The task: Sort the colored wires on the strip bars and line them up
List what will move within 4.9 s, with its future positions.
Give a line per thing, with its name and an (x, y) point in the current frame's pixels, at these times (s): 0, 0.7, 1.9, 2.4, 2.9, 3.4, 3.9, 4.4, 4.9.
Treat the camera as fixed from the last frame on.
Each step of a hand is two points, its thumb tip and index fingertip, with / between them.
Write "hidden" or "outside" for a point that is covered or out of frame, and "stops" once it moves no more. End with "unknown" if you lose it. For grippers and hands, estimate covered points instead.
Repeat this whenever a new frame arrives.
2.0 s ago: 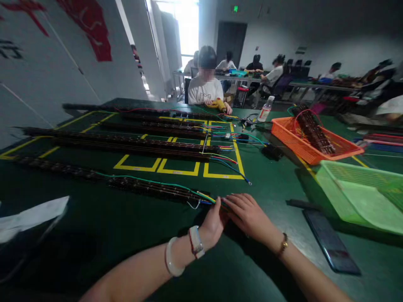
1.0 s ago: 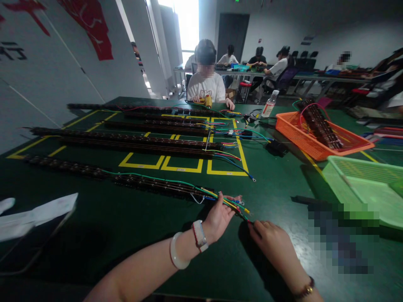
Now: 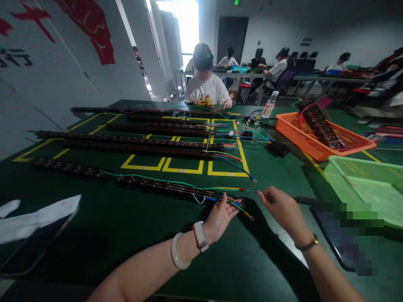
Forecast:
left hand: (225, 193)/(232, 201) (225, 191)/(232, 187) (225, 191)/(231, 192) (225, 191)/(232, 190) (225, 191)/(233, 190) (225, 193)/(232, 196) (225, 194)/(231, 195) (225, 194)/(233, 195) (225, 192)/(234, 198)
right hand: (259, 194)/(266, 200) (254, 221)/(261, 229) (245, 200)/(250, 204) (242, 205)/(245, 208) (243, 196)/(245, 204) (242, 189)/(246, 198) (243, 203)/(250, 212) (245, 202)/(251, 209) (247, 199)/(253, 207)

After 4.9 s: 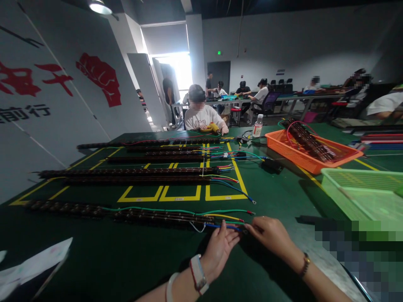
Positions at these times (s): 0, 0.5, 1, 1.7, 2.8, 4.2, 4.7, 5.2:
dark strip bar with long green wire and white loop: (123, 215) (122, 214) (123, 214) (124, 215) (118, 216) (114, 205) (129, 190) (129, 188)
left hand: (223, 220)/(233, 226) (223, 220)/(234, 227) (225, 220)/(235, 228) (232, 225)/(240, 230) (248, 242)/(249, 257) unknown
right hand: (247, 225)/(256, 234) (245, 223)/(254, 232) (247, 220)/(258, 234) (242, 231)/(251, 242) (239, 222)/(240, 222) (208, 205)/(209, 195) (209, 192)/(211, 184) (217, 172)/(217, 165)

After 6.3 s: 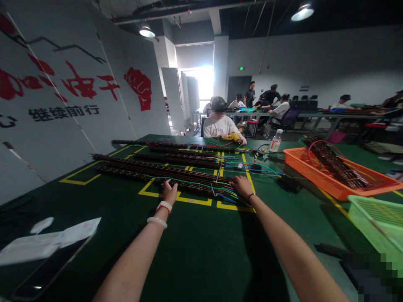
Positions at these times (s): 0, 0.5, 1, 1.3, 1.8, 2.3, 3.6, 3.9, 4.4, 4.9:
long dark strip bar with short red, yellow and blue wires: (155, 168) (155, 163) (156, 162) (153, 166) (147, 169) (139, 177) (132, 202) (133, 199) stops
right hand: (230, 182)/(234, 181) (231, 166)/(235, 164) (223, 160)/(229, 156) (219, 174)/(226, 169) (212, 191)/(218, 184) (223, 214)/(226, 206) (239, 237)/(236, 223) (243, 236)/(241, 232) (248, 233)/(244, 233) (244, 235)/(243, 237)

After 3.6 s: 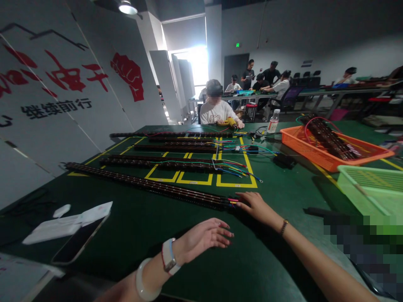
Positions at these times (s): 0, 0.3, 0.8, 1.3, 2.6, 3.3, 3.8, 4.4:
left hand: (215, 221)/(224, 224) (252, 225)/(262, 232) (246, 202)/(255, 204) (243, 201)/(258, 206) (242, 201)/(254, 202) (240, 203)/(246, 203) (238, 200)/(250, 204) (237, 200)/(253, 206)
right hand: (236, 207)/(234, 196) (240, 206)/(239, 204) (245, 204)/(241, 205) (241, 206)/(241, 207) (242, 206)/(241, 206) (244, 210)/(241, 209) (251, 208)/(248, 206) (243, 193)/(250, 201)

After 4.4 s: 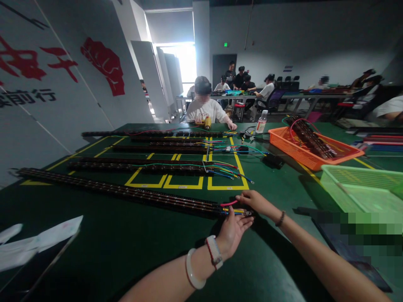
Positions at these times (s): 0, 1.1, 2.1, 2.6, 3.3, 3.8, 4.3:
left hand: (230, 205)/(246, 211) (232, 205)/(247, 211) (234, 205)/(243, 219) (247, 217)/(250, 223) (246, 215)/(248, 228) (243, 210)/(252, 213) (234, 205)/(241, 207)
right hand: (236, 197)/(242, 204) (243, 204)/(248, 210) (243, 212)/(250, 220) (242, 210)/(250, 208) (232, 213)/(232, 205) (235, 208)/(233, 209) (237, 215)/(233, 212)

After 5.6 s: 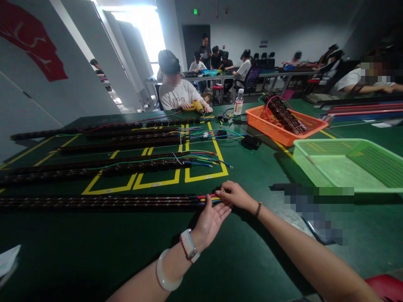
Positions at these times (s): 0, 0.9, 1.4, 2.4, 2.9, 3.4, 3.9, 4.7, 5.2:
long dark strip bar with short red, yellow and blue wires: (72, 202) (73, 202) (70, 204) (64, 205) (63, 206) (64, 205) (61, 207) (55, 215) (57, 218)
left hand: (210, 195)/(227, 197) (209, 196)/(223, 196) (211, 196)/(225, 196) (213, 198)/(223, 198) (212, 195)/(224, 197) (225, 203)/(232, 214) (226, 205)/(231, 215) (213, 198)/(218, 201) (210, 194)/(221, 198)
right hand: (216, 192)/(224, 197) (221, 189)/(223, 190) (221, 197)/(228, 200) (223, 190)/(231, 199) (222, 201)/(231, 208) (221, 198)/(229, 195) (213, 200)/(210, 192) (214, 200)/(216, 201) (220, 206)/(215, 196)

